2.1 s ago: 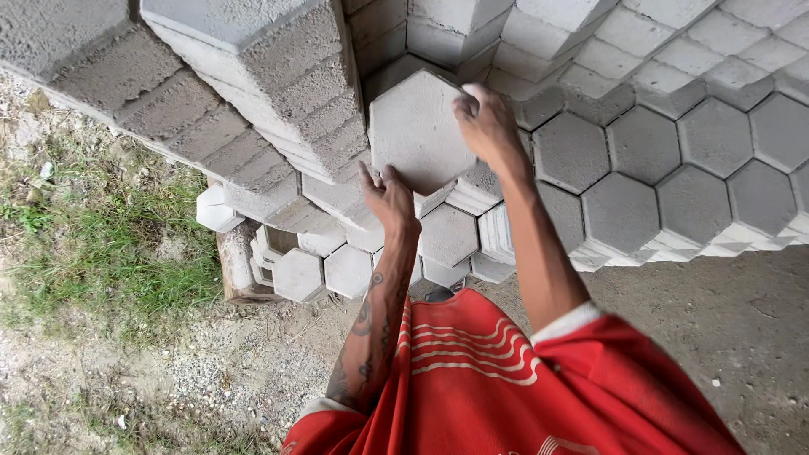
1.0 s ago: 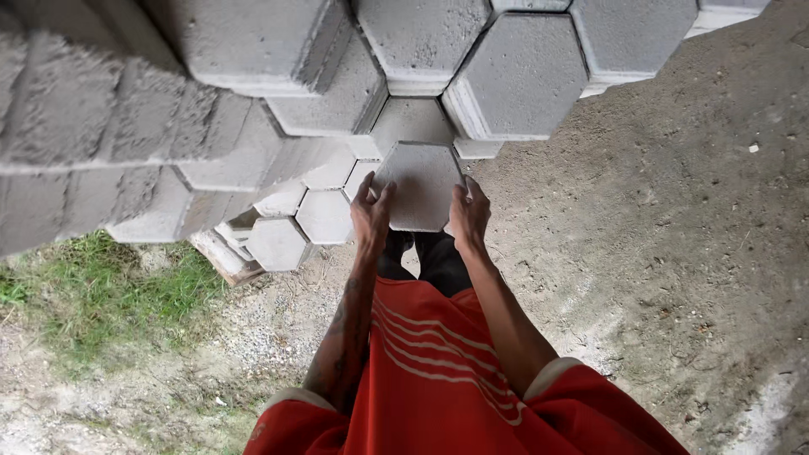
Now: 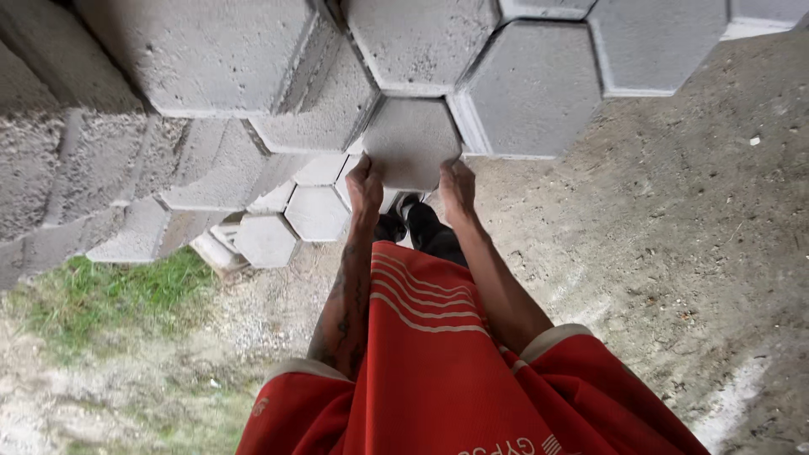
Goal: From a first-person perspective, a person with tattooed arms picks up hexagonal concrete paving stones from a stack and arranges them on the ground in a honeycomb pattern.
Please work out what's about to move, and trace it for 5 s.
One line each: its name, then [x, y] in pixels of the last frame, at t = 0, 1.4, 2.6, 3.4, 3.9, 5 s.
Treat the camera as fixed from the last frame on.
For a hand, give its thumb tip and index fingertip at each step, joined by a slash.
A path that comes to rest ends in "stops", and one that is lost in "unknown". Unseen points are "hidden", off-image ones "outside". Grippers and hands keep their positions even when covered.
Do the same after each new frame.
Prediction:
gray hexagonal concrete paver: [209, 44] [209, 44] hidden outside [275, 83] [395, 202]
left hand: [373, 175]/[370, 155] [371, 257]/[369, 243] [347, 296]/[348, 277] [243, 195]/[247, 164] [189, 178]/[163, 154] [331, 268]/[313, 235]
right hand: [443, 163]/[445, 156] [428, 268]/[432, 258] [408, 302]/[406, 280] [263, 11]/outside [347, 198]/[358, 187] [496, 236]/[479, 206]

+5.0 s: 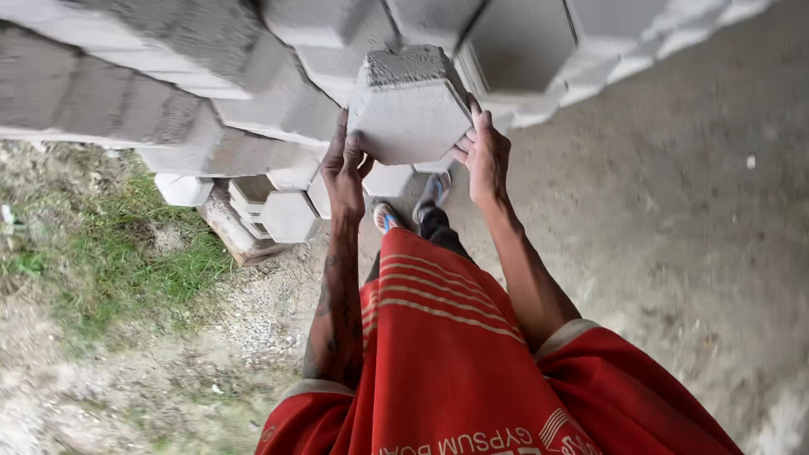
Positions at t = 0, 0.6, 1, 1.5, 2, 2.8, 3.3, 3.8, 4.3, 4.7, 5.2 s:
gray hexagonal concrete paver: [407, 114] [442, 167] [428, 124] [428, 107] [424, 97] [415, 77] [415, 77] [415, 77] [415, 77] [415, 77] hidden
gray hexagonal concrete paver: [310, 15] [310, 15] [310, 15] [310, 15] [310, 15] outside [330, 24] [331, 31] [398, 103] [431, 107] [432, 104]
left hand: [354, 137]/[341, 114] [401, 173]/[394, 155] [396, 126]/[381, 117] [397, 120]/[399, 130] [386, 113]/[389, 115] [293, 146]/[305, 136] [299, 58]/[267, 62] [305, 61]/[272, 51] [361, 114]/[338, 99] [397, 109]/[384, 94] [391, 121]/[396, 136]
right hand: [486, 117]/[474, 105] [494, 164]/[494, 162] [468, 102]/[471, 110] [464, 122]/[461, 128] [467, 111]/[461, 123] outside outside outside [439, 89]/[456, 79] [471, 101]/[485, 98] [475, 127]/[468, 134]

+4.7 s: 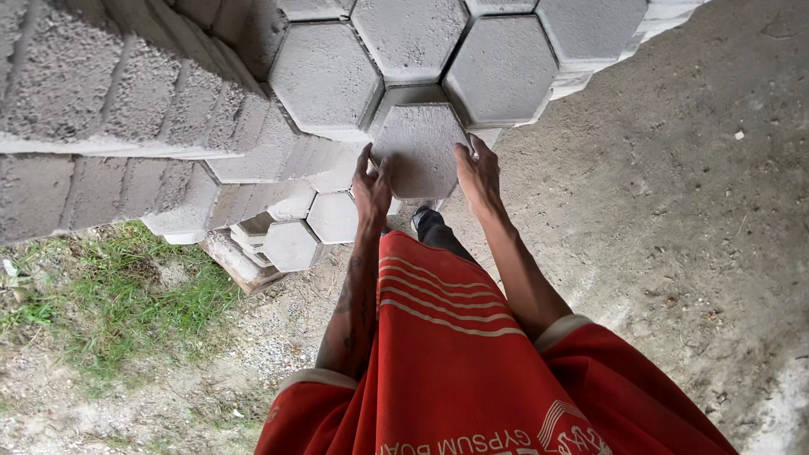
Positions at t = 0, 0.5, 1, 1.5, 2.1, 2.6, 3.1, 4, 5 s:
gray hexagonal concrete paver: [420, 150] [420, 145] [414, 122] [405, 128] stops
gray hexagonal concrete paver: outside outside outside outside outside outside outside outside [292, 254]
left hand: [387, 159]/[371, 142] [381, 162]/[387, 174] [375, 141]/[382, 138] [378, 164]/[371, 154] [78, 251]/[101, 207] outside outside outside [258, 278]/[231, 247]
right hand: [458, 144]/[472, 135] [464, 160]/[458, 168] [461, 136]/[461, 149] [449, 140]/[462, 139] [265, 194]/[298, 168] outside outside outside [341, 264]/[352, 237]

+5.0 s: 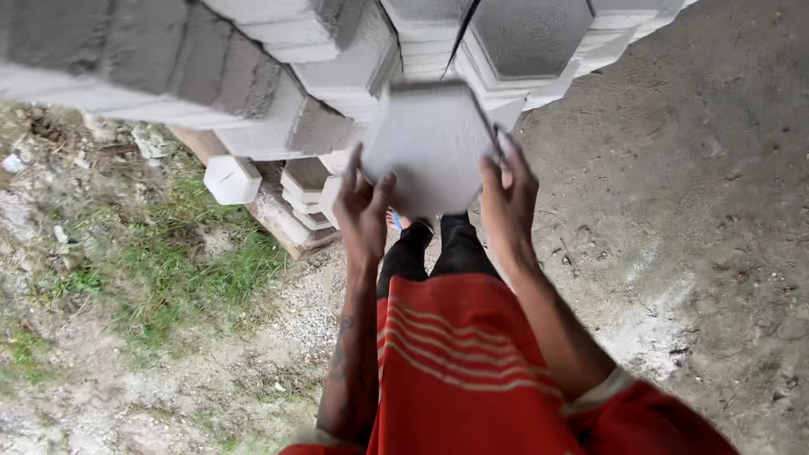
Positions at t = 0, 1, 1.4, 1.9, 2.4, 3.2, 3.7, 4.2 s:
gray hexagonal concrete paver: [427, 149] [429, 126] [426, 118] stops
left hand: [391, 174]/[357, 144] [411, 128]/[394, 121] [404, 131]/[403, 127] [412, 154]/[409, 153] [372, 163]/[373, 156] outside outside outside
right hand: [487, 156]/[497, 127] [453, 129]/[472, 115] [455, 128]/[450, 135] [449, 142]/[452, 142] [434, 138]/[430, 138] outside outside outside

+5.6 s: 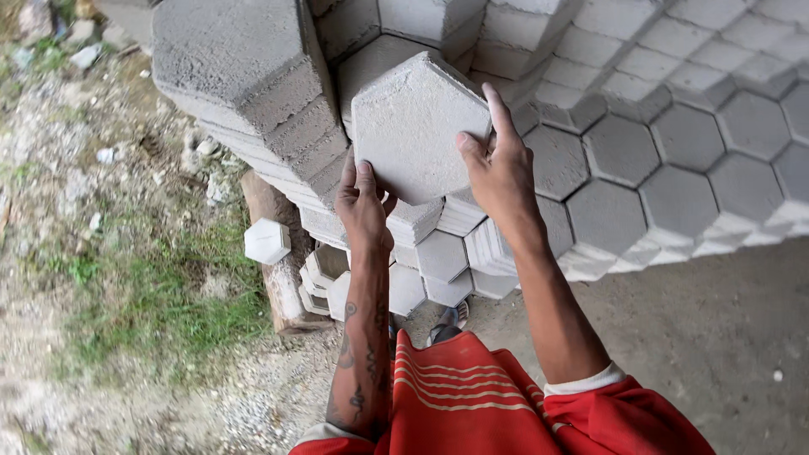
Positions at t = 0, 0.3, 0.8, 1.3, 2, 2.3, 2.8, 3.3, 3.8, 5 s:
gray hexagonal concrete paver: [420, 130] [430, 190] [438, 309] [438, 274] [445, 250] stops
left hand: [363, 165]/[350, 149] [366, 206]/[360, 182] [417, 293]/[407, 285] [426, 260]/[417, 256] [426, 256]/[427, 255] [424, 258]/[424, 252] [431, 281]/[423, 277] [433, 295]/[432, 295] [430, 308]/[428, 307] [425, 309]/[424, 308]
right hand: [461, 138]/[485, 88] [465, 220]/[491, 190] [462, 313]/[478, 308] [453, 279]/[468, 276] [457, 260]/[465, 259] [458, 268]/[464, 270] [471, 280]/[473, 280] [467, 300]/[476, 288] [455, 310]/[465, 291] [449, 306]/[453, 290]

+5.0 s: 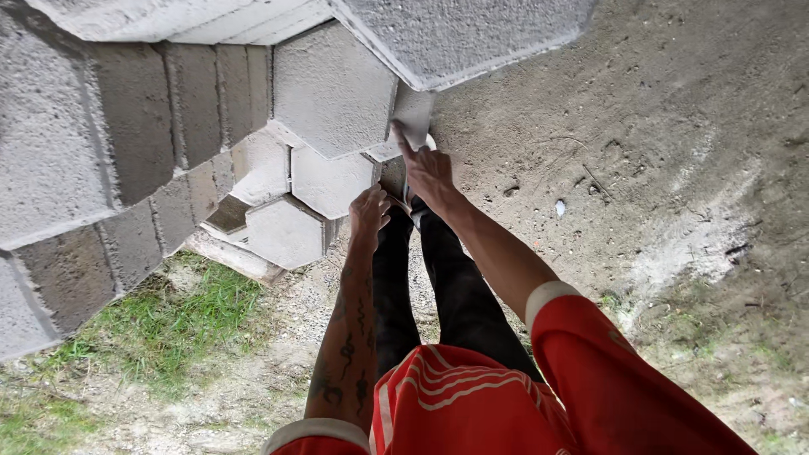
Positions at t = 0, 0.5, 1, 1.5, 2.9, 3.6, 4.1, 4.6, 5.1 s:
left hand: [379, 194]/[380, 186] [430, 145]/[422, 123] [465, 95]/[455, 86] [443, 111]/[448, 110] [427, 118]/[430, 91] [495, 88]/[479, 54] [501, 64]/[493, 80] [473, 110]/[473, 110] [436, 138]/[435, 134]
right hand: [411, 161]/[398, 131] [483, 100]/[513, 65] [504, 90]/[513, 42] [481, 86]/[467, 50] [483, 92]/[486, 49] [505, 45]/[492, 12] outside outside [518, 25]/[527, 27]

